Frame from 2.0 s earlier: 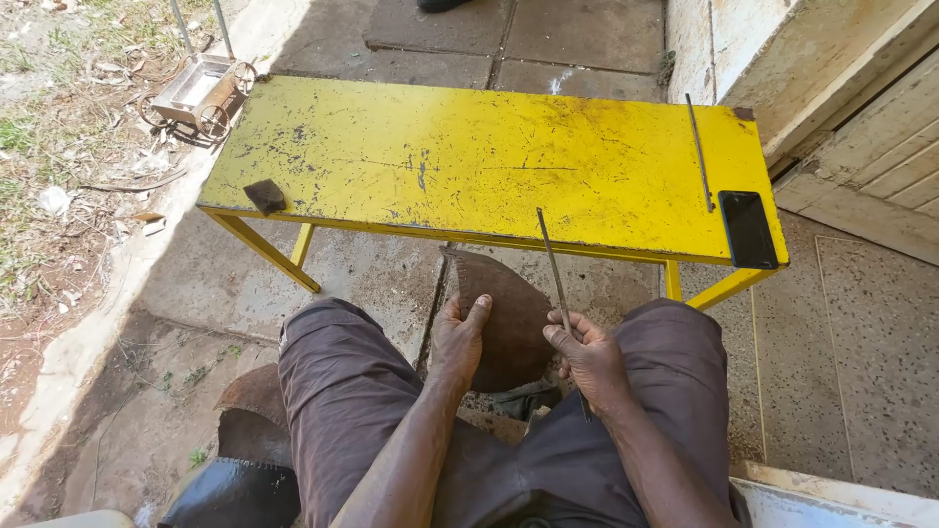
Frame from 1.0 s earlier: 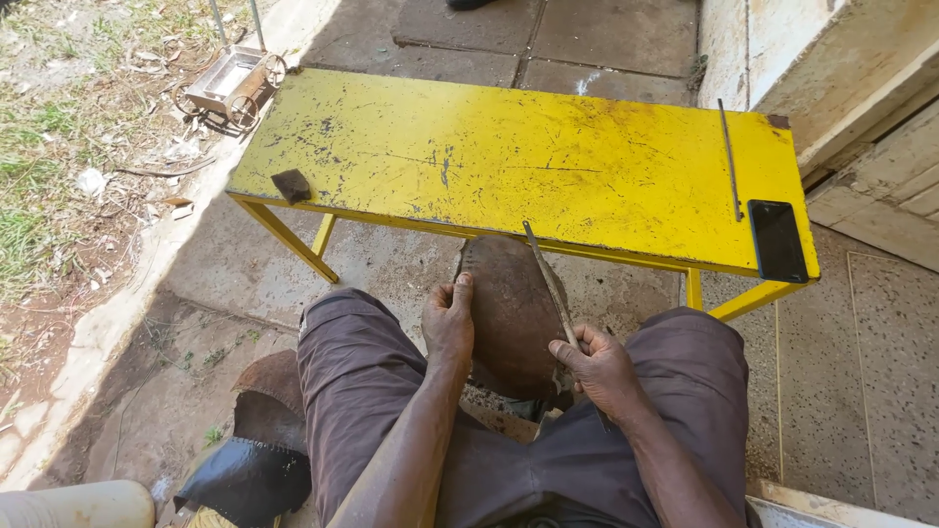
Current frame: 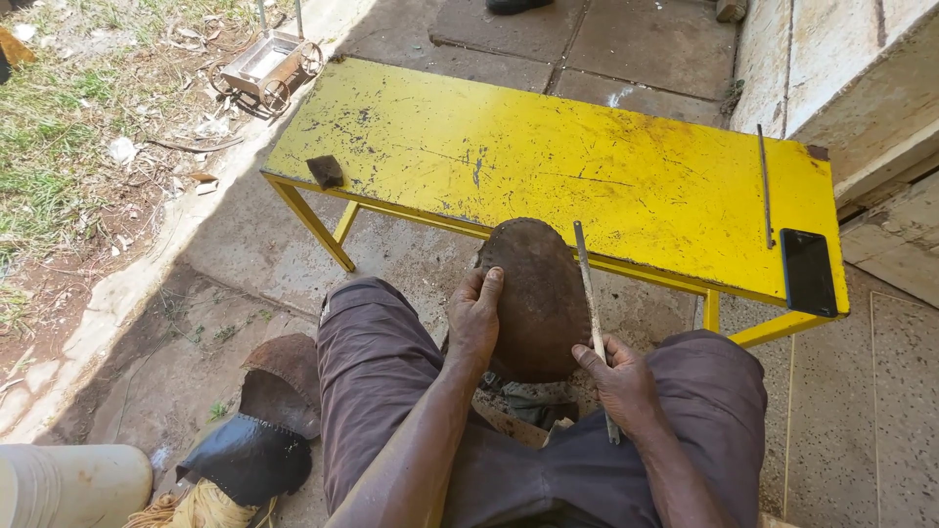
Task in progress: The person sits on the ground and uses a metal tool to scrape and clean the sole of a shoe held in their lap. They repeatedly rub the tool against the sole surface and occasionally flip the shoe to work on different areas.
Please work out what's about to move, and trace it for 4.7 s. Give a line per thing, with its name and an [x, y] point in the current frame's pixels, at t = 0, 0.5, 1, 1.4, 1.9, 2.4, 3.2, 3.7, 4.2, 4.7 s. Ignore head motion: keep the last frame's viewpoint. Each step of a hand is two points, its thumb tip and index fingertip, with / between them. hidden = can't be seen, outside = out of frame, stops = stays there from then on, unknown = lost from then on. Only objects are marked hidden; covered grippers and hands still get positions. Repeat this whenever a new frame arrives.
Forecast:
curved brown leather piece: [536, 299] [543, 293] [548, 293] [545, 291] [546, 292] [553, 291] [558, 296] [559, 295] [542, 303] [532, 305]
hacksaw blade with wrapped handle: [591, 305] [598, 304] [606, 306] [603, 304] [600, 308] [607, 312] [606, 349] [605, 347] [603, 308] [542, 308]
left hand: [494, 271]/[507, 280] [505, 276]/[517, 277] [526, 287]/[511, 278] [487, 278]/[506, 286] [491, 277]/[504, 292] [505, 276]/[504, 288] [515, 285]/[512, 289] [548, 305]/[535, 284] [504, 278]/[522, 280] [515, 292]/[527, 314]
right hand: [579, 350]/[578, 352] [583, 347]/[585, 354] [588, 342]/[585, 337] [586, 344]/[584, 336] [582, 347]/[584, 333] [589, 345]/[591, 331] [583, 353]/[583, 342] [584, 349]/[582, 345] [608, 337]/[610, 324] [560, 360]/[560, 324]

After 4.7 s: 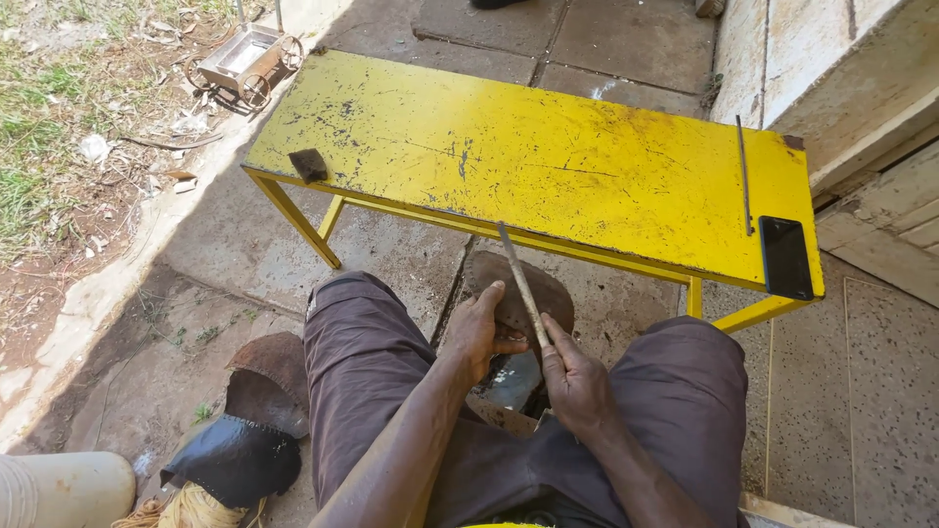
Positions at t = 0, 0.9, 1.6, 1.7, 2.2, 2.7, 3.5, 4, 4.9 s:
curved brown leather piece: [518, 296] [492, 286] [495, 278] [491, 280] [514, 283] [511, 285] [517, 291] [503, 281] [517, 286]
hacksaw blade with wrapped handle: [528, 299] [523, 291] [533, 283] [520, 294] [544, 271] [544, 276] [534, 284] [579, 274] [536, 278]
left hand: [502, 283]/[513, 305] [501, 310]/[511, 310] [509, 308]/[520, 304] [501, 312]/[511, 308] [522, 312]/[535, 307] [523, 315]/[541, 314] [520, 318]/[539, 318] [492, 300]/[509, 297] [515, 314]/[532, 312]
right hand: [547, 350]/[546, 315] [547, 347]/[535, 312] [554, 342]/[546, 308] [547, 356]/[535, 324] [559, 335]/[556, 303] [560, 337]/[555, 310] [556, 340]/[548, 309] [591, 346]/[587, 318] [556, 346]/[550, 312]

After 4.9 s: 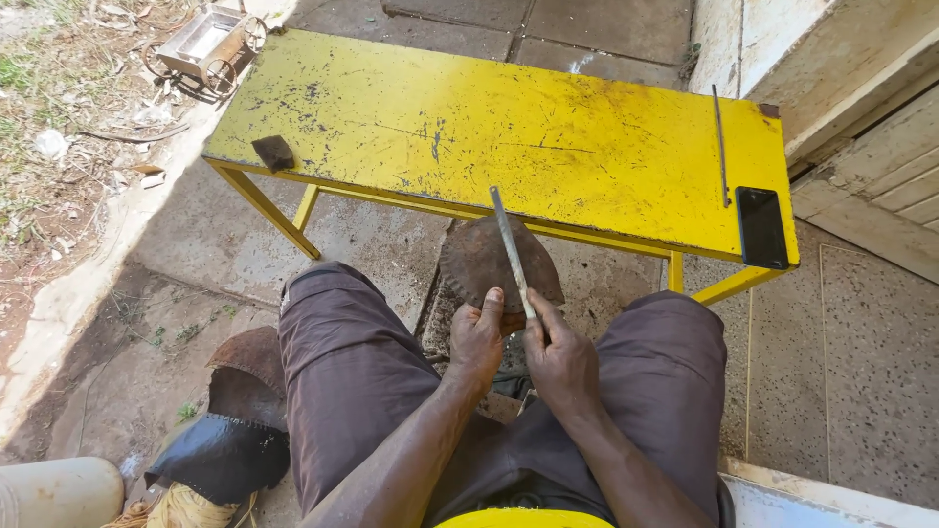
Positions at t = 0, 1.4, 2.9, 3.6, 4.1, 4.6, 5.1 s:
curved brown leather piece: [496, 267] [477, 263] [472, 258] [473, 243] [478, 248] [481, 244] [474, 239]
hacksaw blade with wrapped handle: [514, 258] [573, 251] [651, 164] [574, 162] [660, 145] [579, 120] [507, 132]
left hand: [495, 295]/[513, 292] [475, 276]/[473, 298] [443, 256]/[467, 263] [463, 251]/[477, 244] [469, 255]/[472, 245] [480, 252]/[481, 244] [476, 244]/[476, 234]
right hand: [536, 325]/[528, 292] [560, 314]/[581, 280] [673, 204]/[671, 202] [607, 197]/[606, 194] [683, 181]/[682, 180] [613, 150]/[613, 148] [547, 160]/[546, 157]

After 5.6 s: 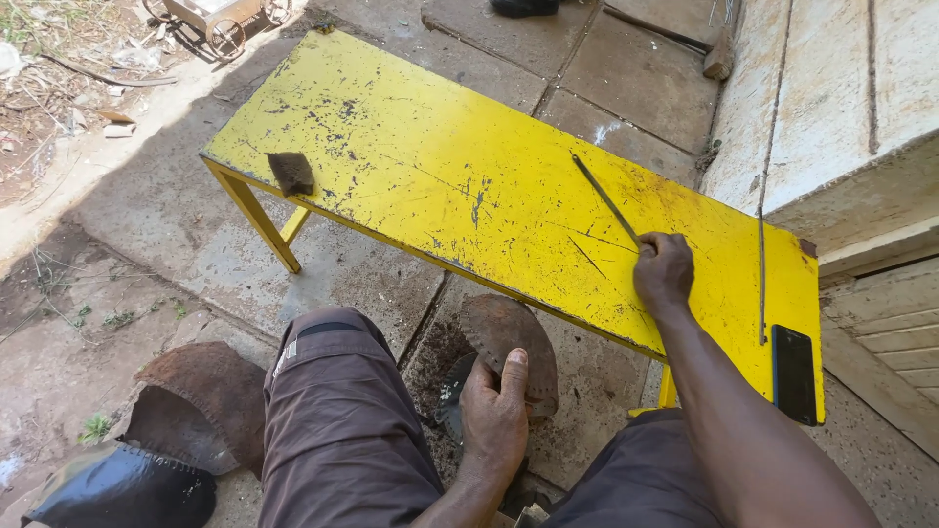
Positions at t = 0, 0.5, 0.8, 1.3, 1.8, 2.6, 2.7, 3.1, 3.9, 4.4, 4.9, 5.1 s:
curved brown leather piece: [512, 343] [501, 338] [499, 341] [520, 351] [513, 344] [485, 343] [483, 344] [492, 351] [493, 346] [490, 355] [505, 357] [494, 359]
hacksaw blade with wrapped handle: [610, 204] [488, 199] [522, 201] [649, 269] [552, 235] [450, 255] [448, 270] [597, 243] [444, 246] [518, 261] [561, 270] [504, 258]
left hand: [518, 357]/[512, 338] [506, 349]/[506, 335] [504, 354]/[500, 335] [525, 364]/[515, 342] [521, 352]/[520, 346] [493, 352]/[493, 344] [490, 355]/[492, 348] [499, 359]/[499, 353] [503, 354]/[503, 348] [499, 364]/[499, 362] [511, 366]/[506, 360] [498, 365]/[498, 385]
right hand: [645, 242]/[640, 243] [536, 228]/[531, 225] [577, 237]/[575, 236] [676, 324]/[673, 317] [587, 285]/[586, 277] [511, 284]/[506, 278] [511, 293]/[508, 288] [638, 292]/[636, 286] [506, 259]/[501, 256] [576, 294]/[570, 291] [603, 312]/[599, 312] [557, 293]/[553, 291]

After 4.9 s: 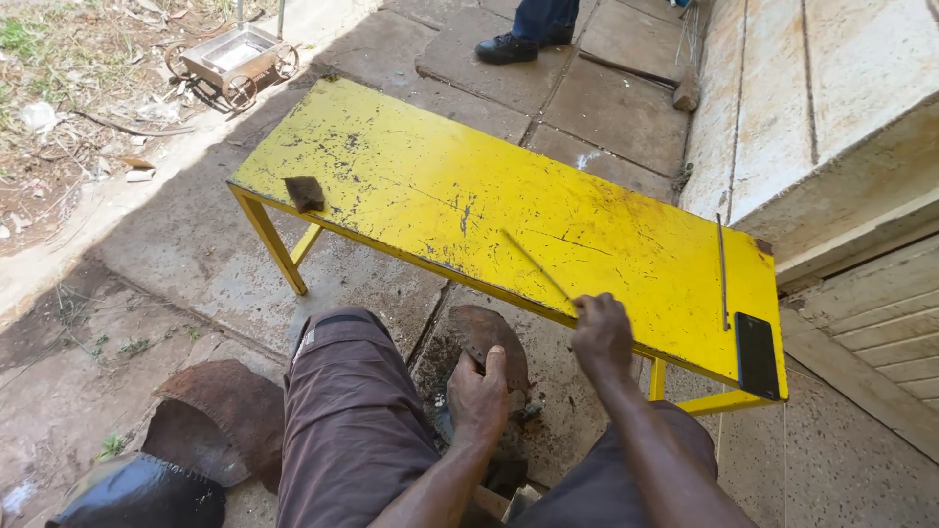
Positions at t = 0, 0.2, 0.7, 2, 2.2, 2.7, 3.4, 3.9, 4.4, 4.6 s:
curved brown leather piece: [491, 343] [482, 346] [477, 338] [453, 339] [457, 336] [430, 328] [433, 332] [479, 356] [505, 342] [488, 350]
hacksaw blade with wrapped handle: [541, 271] [490, 262] [472, 270] [477, 369] [691, 320] [684, 334] [604, 322] [555, 314] [564, 292] [584, 290]
left hand: [497, 348]/[494, 348] [486, 350]/[487, 370] [479, 342]/[482, 352] [418, 322]/[422, 316] [416, 327]/[422, 324] [395, 324]/[396, 318] [395, 325]/[386, 313] [427, 317]/[429, 320] [520, 404]/[518, 360] [514, 382]/[501, 369]
right hand: [580, 306]/[578, 308] [538, 290]/[535, 290] [523, 304]/[518, 302] [516, 441]/[499, 414] [635, 391]/[638, 360] [611, 396]/[621, 368] [504, 430]/[502, 386] [563, 384]/[558, 363] [570, 368]/[551, 372] [589, 367]/[569, 360]

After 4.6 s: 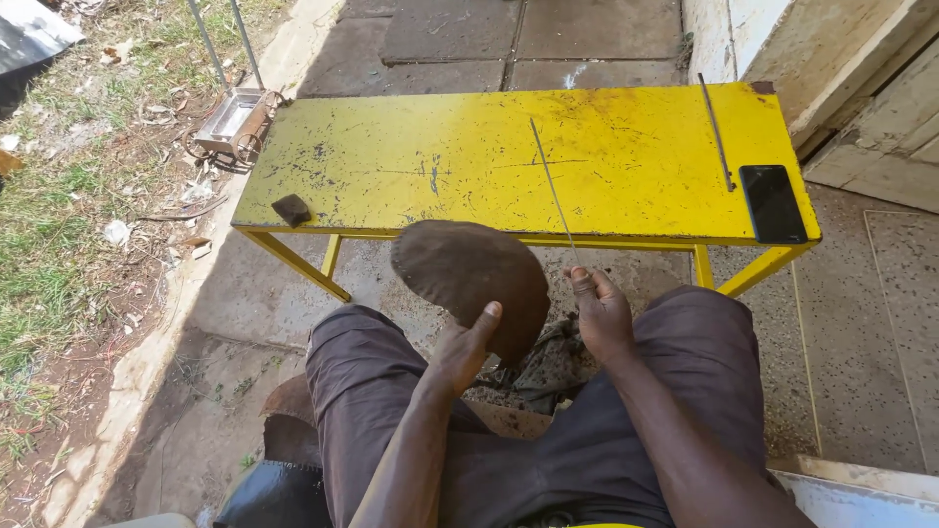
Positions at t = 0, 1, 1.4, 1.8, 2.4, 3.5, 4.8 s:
curved brown leather piece: [474, 282] [404, 274] [416, 279] [475, 302] [509, 320] [446, 272] [483, 283]
hacksaw blade with wrapped handle: [555, 197] [490, 253] [524, 206] [503, 231] [532, 221] hidden [468, 301]
left hand: [500, 301]/[498, 296] [360, 280]/[371, 271] [362, 280]/[373, 274] [415, 276]/[431, 269] [495, 279]/[501, 298] [386, 273]/[399, 264] [389, 282]/[426, 282]
right hand: [581, 268]/[565, 269] [535, 326]/[523, 347] [560, 304]/[543, 312] [532, 294]/[544, 272] [571, 278]/[557, 282] [567, 343]/[552, 377] [525, 363]/[536, 399]

